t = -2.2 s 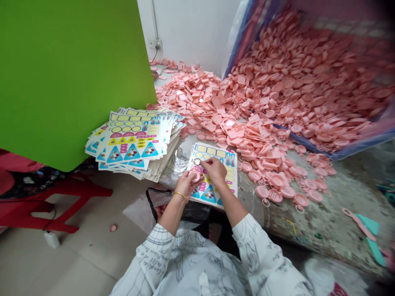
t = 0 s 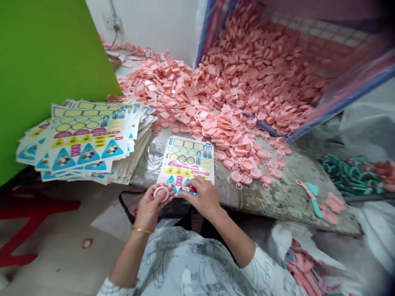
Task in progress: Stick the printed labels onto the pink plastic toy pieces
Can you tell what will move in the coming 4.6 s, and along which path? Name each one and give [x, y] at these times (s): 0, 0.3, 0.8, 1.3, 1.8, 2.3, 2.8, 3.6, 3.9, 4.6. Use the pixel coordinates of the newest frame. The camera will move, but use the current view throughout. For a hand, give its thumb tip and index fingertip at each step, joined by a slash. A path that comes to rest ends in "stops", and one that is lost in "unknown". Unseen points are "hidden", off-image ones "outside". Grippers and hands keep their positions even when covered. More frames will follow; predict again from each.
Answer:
round pink toy piece: [236, 176] [236, 176] [245, 182] [191, 199] [172, 174] [174, 175] [174, 175] [175, 176] [179, 179] [181, 185]
round yellow sticker: hidden hidden hidden hidden hidden hidden [189, 162] [188, 161] [180, 178] [180, 184]
small red tool: [191, 189] [245, 185] [249, 190] [202, 182] [192, 160] [191, 165] [191, 163] [195, 168] [197, 171] [198, 175]
left hand: [167, 190]/[163, 187] [147, 204]/[138, 201] [187, 204]/[184, 198] [198, 196]/[199, 191] [179, 170]/[175, 172] [177, 171]/[174, 173] [176, 171]/[175, 172] [177, 172]/[175, 172] [172, 170]/[180, 173] [171, 171]/[183, 176]
right hand: [184, 188]/[189, 186] [237, 182]/[241, 182] [239, 186]/[240, 188] [193, 185]/[198, 186] [192, 159]/[189, 158] [190, 162]/[187, 163] [191, 161]/[189, 162] [184, 153]/[190, 157] [185, 176]/[193, 175] [185, 179]/[193, 180]

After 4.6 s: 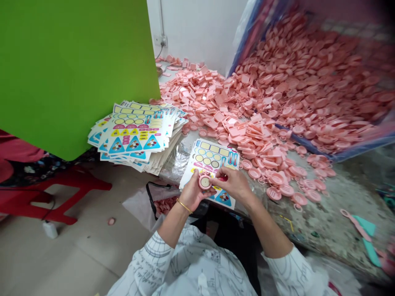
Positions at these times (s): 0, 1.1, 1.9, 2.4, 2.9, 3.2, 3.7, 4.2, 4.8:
round pink toy piece: [254, 173] [253, 172] [219, 196] [211, 176] [211, 176] [211, 176] [211, 179] [213, 187] [212, 188]
round yellow sticker: hidden hidden hidden hidden hidden [222, 164] [220, 175] [213, 186] [213, 187]
small red tool: [223, 177] hidden [230, 185] [226, 166] [225, 168] [226, 171] [228, 177] [231, 184] [230, 185]
left hand: [198, 168]/[208, 174] [174, 201]/[171, 199] [224, 193]/[216, 190] [215, 173]/[211, 172] [215, 173]/[210, 173] [215, 173]/[210, 173] [214, 175]/[214, 175] [207, 174]/[215, 179] [210, 177]/[215, 181]
right hand: [211, 178]/[217, 180] [259, 180]/[256, 177] [227, 187]/[225, 189] [227, 164]/[224, 162] [225, 167]/[222, 166] [220, 165]/[222, 167] [226, 174]/[233, 176] [218, 184]/[225, 186] [219, 186]/[225, 187]

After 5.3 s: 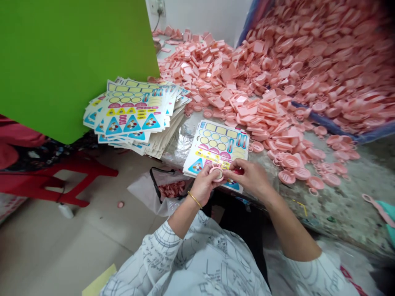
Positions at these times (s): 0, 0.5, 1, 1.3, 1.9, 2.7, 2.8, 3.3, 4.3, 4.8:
printed sticker sheet: [218, 154] [218, 154] [219, 155] [234, 154] [225, 141] [223, 144] [221, 148] [225, 149] [189, 126] [156, 113]
small red tool: [238, 171] [253, 183] [243, 166] [264, 171] [255, 170] [253, 160] [254, 161] [251, 164] [245, 172] [258, 163]
left hand: [222, 171]/[218, 170] [169, 184]/[164, 181] [194, 170]/[195, 165] [203, 159]/[200, 149] [203, 135]/[198, 138] [202, 147]/[194, 146] [202, 146]/[193, 145] [200, 162]/[194, 156] [164, 130]/[160, 125] unknown
right hand: [223, 172]/[230, 174] [243, 176]/[243, 175] [239, 164]/[242, 164] [260, 165]/[257, 167] [244, 164]/[242, 161] [250, 156]/[247, 157] [247, 155]/[246, 160] [244, 158]/[244, 159] [236, 166]/[234, 176] [249, 190]/[249, 202]

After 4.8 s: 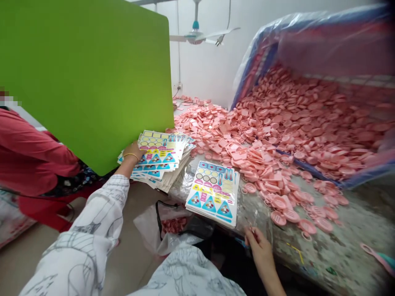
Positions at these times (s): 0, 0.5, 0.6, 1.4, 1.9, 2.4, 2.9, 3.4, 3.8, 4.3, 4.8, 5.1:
printed sticker sheet: [175, 159] [158, 151] stops
rectangular pink toy piece: hidden hidden hidden hidden [258, 193] [211, 192] [205, 182] [206, 185] [206, 185] [206, 185] [209, 185] [211, 188]
blue heart sticker: [203, 165] [203, 165] [203, 165] [203, 165] [203, 165] [203, 165] [203, 165] [203, 165] [203, 165] [205, 163] [214, 173] [212, 182]
small red tool: [253, 203] [263, 197] [259, 191] [264, 203] [268, 213] [228, 219] [217, 167] [214, 167] [214, 167] hidden hidden hidden
right hand: [246, 228]/[249, 243] [259, 195]/[257, 192] [258, 191]/[256, 186] [260, 182]/[259, 179] [260, 207]/[258, 210] [228, 209]/[221, 211] [215, 165]/[214, 168] [213, 166]/[212, 166] [213, 167]/[211, 167] [207, 161]/[213, 165] [219, 176]/[225, 183] [217, 184]/[222, 191]

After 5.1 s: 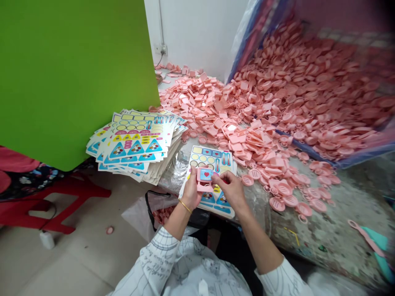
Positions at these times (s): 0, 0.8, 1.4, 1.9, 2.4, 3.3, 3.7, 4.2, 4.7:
rectangular pink toy piece: hidden hidden hidden hidden [290, 156] [210, 173] stops
blue heart sticker: [207, 152] [207, 152] [207, 152] [207, 152] [207, 152] [207, 152] [207, 152] [207, 150] [221, 129]
small red tool: hidden hidden [238, 192] [295, 172] [265, 165] [219, 155] [217, 154] hidden hidden
left hand: [193, 165]/[208, 166] [196, 166]/[210, 168] [211, 176]/[205, 172] unknown
right hand: [213, 175]/[218, 182] [212, 177]/[217, 184] [227, 190]/[232, 190] [290, 169]/[288, 172] [282, 159]/[286, 159] [219, 153]/[217, 153] [216, 153]/[215, 153] [211, 152]/[216, 156] [227, 134]/[231, 143]

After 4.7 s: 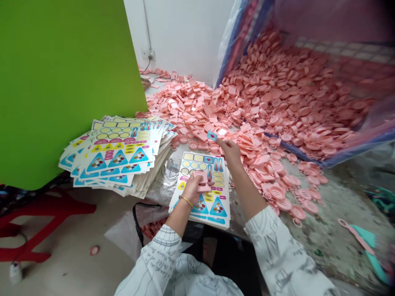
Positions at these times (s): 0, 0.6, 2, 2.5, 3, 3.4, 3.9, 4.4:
rectangular pink toy piece: [201, 181] [207, 190] [271, 255] hidden hidden hidden hidden hidden
rectangular pink toy piece: hidden hidden hidden hidden [265, 190] [194, 183] [204, 175] [202, 177]
blue heart sticker: [212, 136] [208, 185] [277, 246] hidden hidden hidden hidden hidden
small red tool: hidden [229, 191] [322, 222] [276, 186] [253, 177] [236, 170] [217, 162] [217, 164]
left hand: [205, 177]/[203, 172] [193, 172]/[211, 175] [270, 236]/[260, 232] unknown
right hand: [218, 140]/[222, 150] [216, 187]/[222, 195] [303, 210]/[297, 215] [267, 184]/[267, 184] [274, 191]/[274, 197] [224, 177]/[218, 179] [217, 160]/[216, 160] [218, 162]/[216, 163]

